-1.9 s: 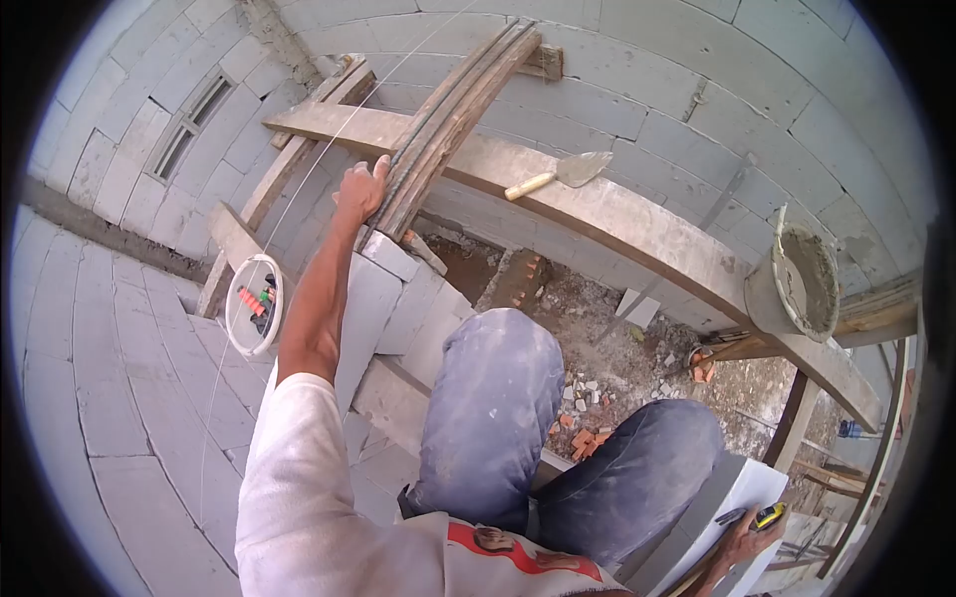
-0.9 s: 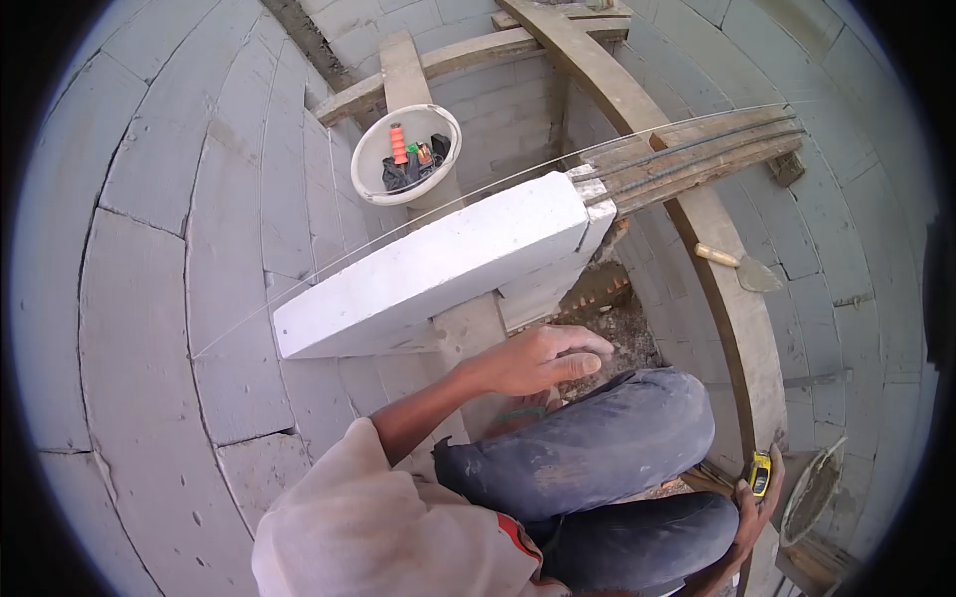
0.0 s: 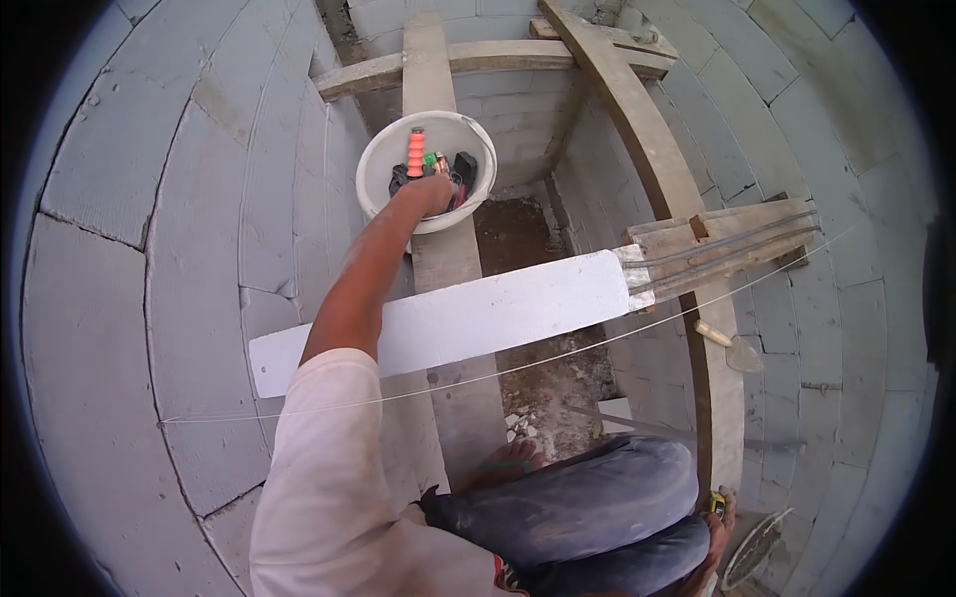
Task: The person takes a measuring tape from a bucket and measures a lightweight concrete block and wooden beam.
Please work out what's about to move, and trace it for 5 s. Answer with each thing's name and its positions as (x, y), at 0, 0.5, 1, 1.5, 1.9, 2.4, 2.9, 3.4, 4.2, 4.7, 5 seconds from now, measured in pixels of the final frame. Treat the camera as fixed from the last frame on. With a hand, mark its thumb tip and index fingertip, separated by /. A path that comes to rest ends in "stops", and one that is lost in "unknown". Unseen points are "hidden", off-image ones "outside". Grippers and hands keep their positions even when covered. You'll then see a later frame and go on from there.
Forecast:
yellow measuring tape: (719, 504) (716, 510) (729, 515) (747, 491) (752, 515) (624, 527) (486, 524) (506, 452) (424, 568) outside outside
left hand: (440, 198)/(447, 196) (441, 200)/(447, 194) (456, 193)/(458, 188) (560, 394)/(562, 377) (703, 560)/(761, 453) (632, 563)/(648, 461) (468, 507)/(487, 457) (517, 471)/(527, 416) (407, 547)/(406, 514) (387, 593)/(365, 564) outside
right hand: (705, 519)/(718, 494) (701, 523)/(721, 497) (713, 525)/(739, 498) (722, 512)/(762, 457) (769, 556)/(794, 465) (658, 517)/(670, 480) (854, 348)/(854, 343) (651, 374)/(634, 379) (759, 336)/(748, 328) (777, 343)/(768, 333) (768, 333)/(760, 322)

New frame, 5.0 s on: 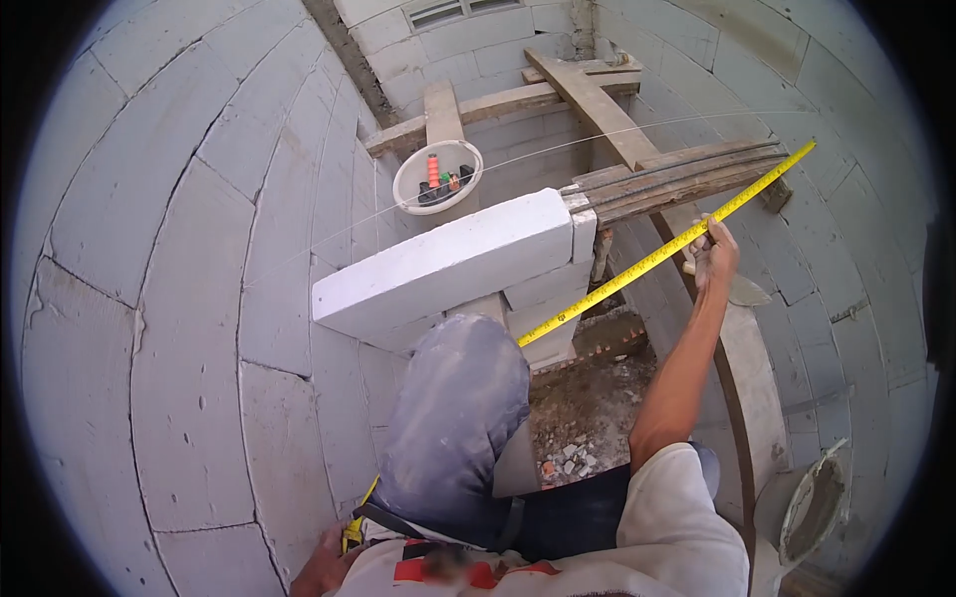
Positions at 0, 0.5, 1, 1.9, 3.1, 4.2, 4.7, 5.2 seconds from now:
yellow measuring tape: (353, 534) (344, 521) (323, 422) (319, 376) stops
left hand: (362, 546)/(350, 524) (343, 500)/(347, 496) (315, 383)/(330, 399) (319, 341)/(318, 362) stops
right hand: (712, 218)/(703, 214) (683, 196)/(680, 194) (688, 186)/(686, 187) (677, 184)/(676, 186) stops

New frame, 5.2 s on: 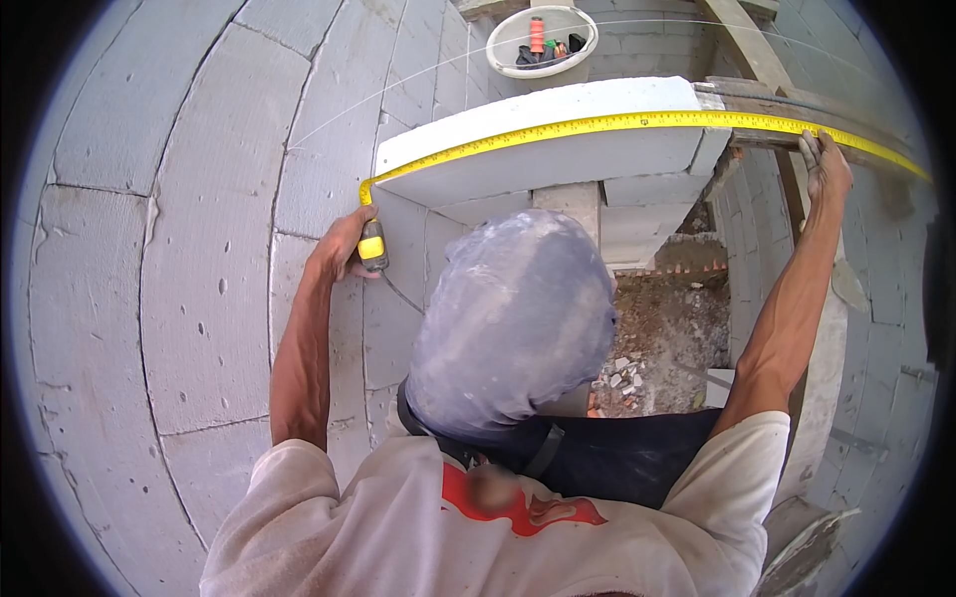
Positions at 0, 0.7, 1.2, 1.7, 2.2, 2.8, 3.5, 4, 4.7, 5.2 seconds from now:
yellow measuring tape: (370, 246) (371, 247) (376, 248) (387, 252) (399, 228) (467, 209) (479, 177) (478, 156) (492, 153) (497, 153)
left hand: (374, 207)/(376, 225) (375, 207)/(377, 226) (373, 208)/(380, 227) (378, 213)/(380, 235) (385, 230)/(387, 241) (411, 261)/(410, 226) (463, 196)/(484, 146) (464, 177)/(487, 134) stops

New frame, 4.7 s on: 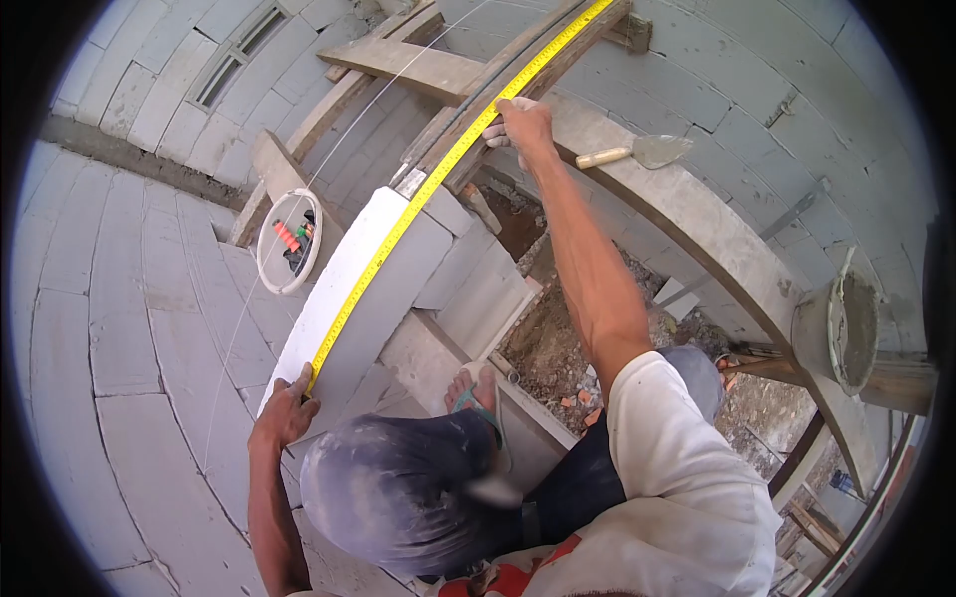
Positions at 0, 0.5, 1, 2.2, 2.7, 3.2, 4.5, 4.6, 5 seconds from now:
yellow measuring tape: (305, 391) (305, 391) (306, 393) (304, 395) (343, 257) (298, 403) stops
right hand: (497, 102)/(490, 110) (499, 106)/(494, 117) (499, 106)/(493, 116) (678, 321)/(680, 322) (681, 425)/(680, 422) (767, 510)/(768, 510) (779, 404)/(779, 383) (763, 386)/(758, 381) (696, 318)/(704, 311)

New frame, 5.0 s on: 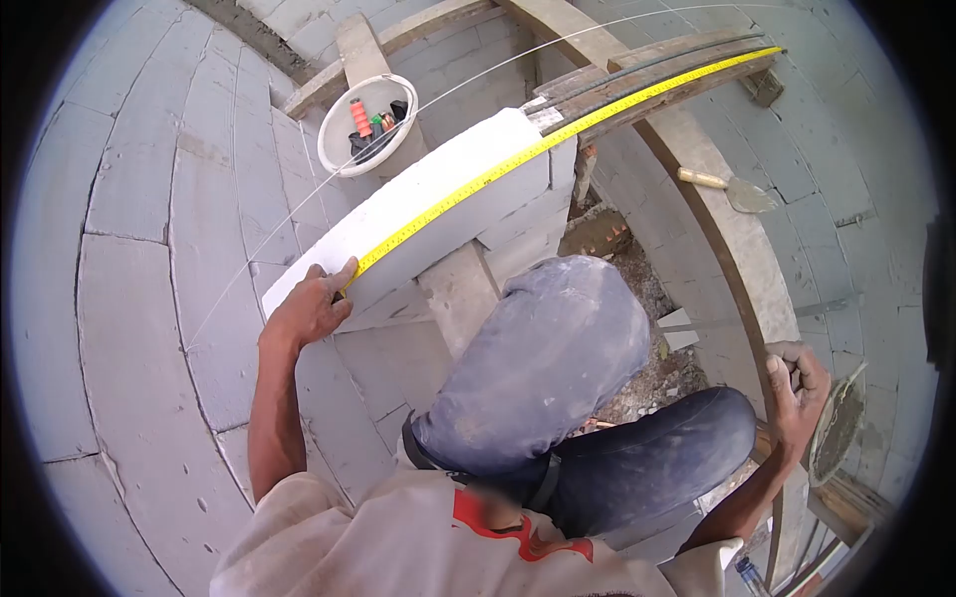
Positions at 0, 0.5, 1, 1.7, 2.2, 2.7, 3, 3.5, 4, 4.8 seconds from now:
yellow measuring tape: (338, 294) (336, 282) (337, 280) (332, 279) (334, 280) (333, 284) (328, 279) (342, 288) (401, 232) (396, 232)
small metal nail: hidden hidden hidden hidden hidden hidden (364, 68) (637, 150) (610, 132) (612, 132)
left hand: (344, 308)/(350, 263) (342, 310)/(345, 263) (339, 305)/(345, 264) (335, 302)/(341, 262) (336, 303)/(342, 264) (338, 309)/(347, 270) (338, 309)/(347, 264) (340, 308)/(351, 262) (345, 312)/(349, 294) (335, 315)/(337, 299)
right hand: (771, 358)/(775, 354) (448, 131)/(455, 124) (382, 128)/(388, 126) (393, 141)/(395, 142) (387, 134)/(390, 133) (357, 102)/(367, 95) (362, 78)/(365, 68) (636, 157)/(635, 153) (611, 144)/(614, 137) (615, 144)/(616, 137)

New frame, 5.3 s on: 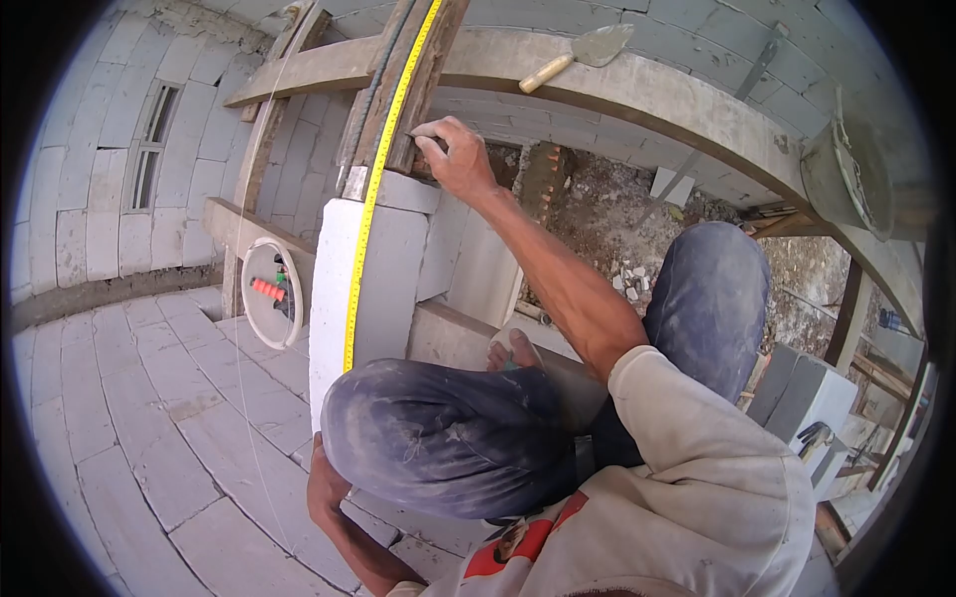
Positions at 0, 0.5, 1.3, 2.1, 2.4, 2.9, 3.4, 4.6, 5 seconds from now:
small metal nail: (411, 136) (411, 135) (413, 136) (414, 137) (413, 137) (414, 136) (413, 137) (429, 149) (408, 129)
right hand: (422, 140)/(418, 133) (422, 140)/(419, 134) (426, 140)/(421, 134) (427, 140)/(421, 134) (427, 140)/(421, 133) (427, 140)/(421, 133) (428, 139)/(421, 134) (440, 149)/(437, 142) (421, 133)/(418, 125)

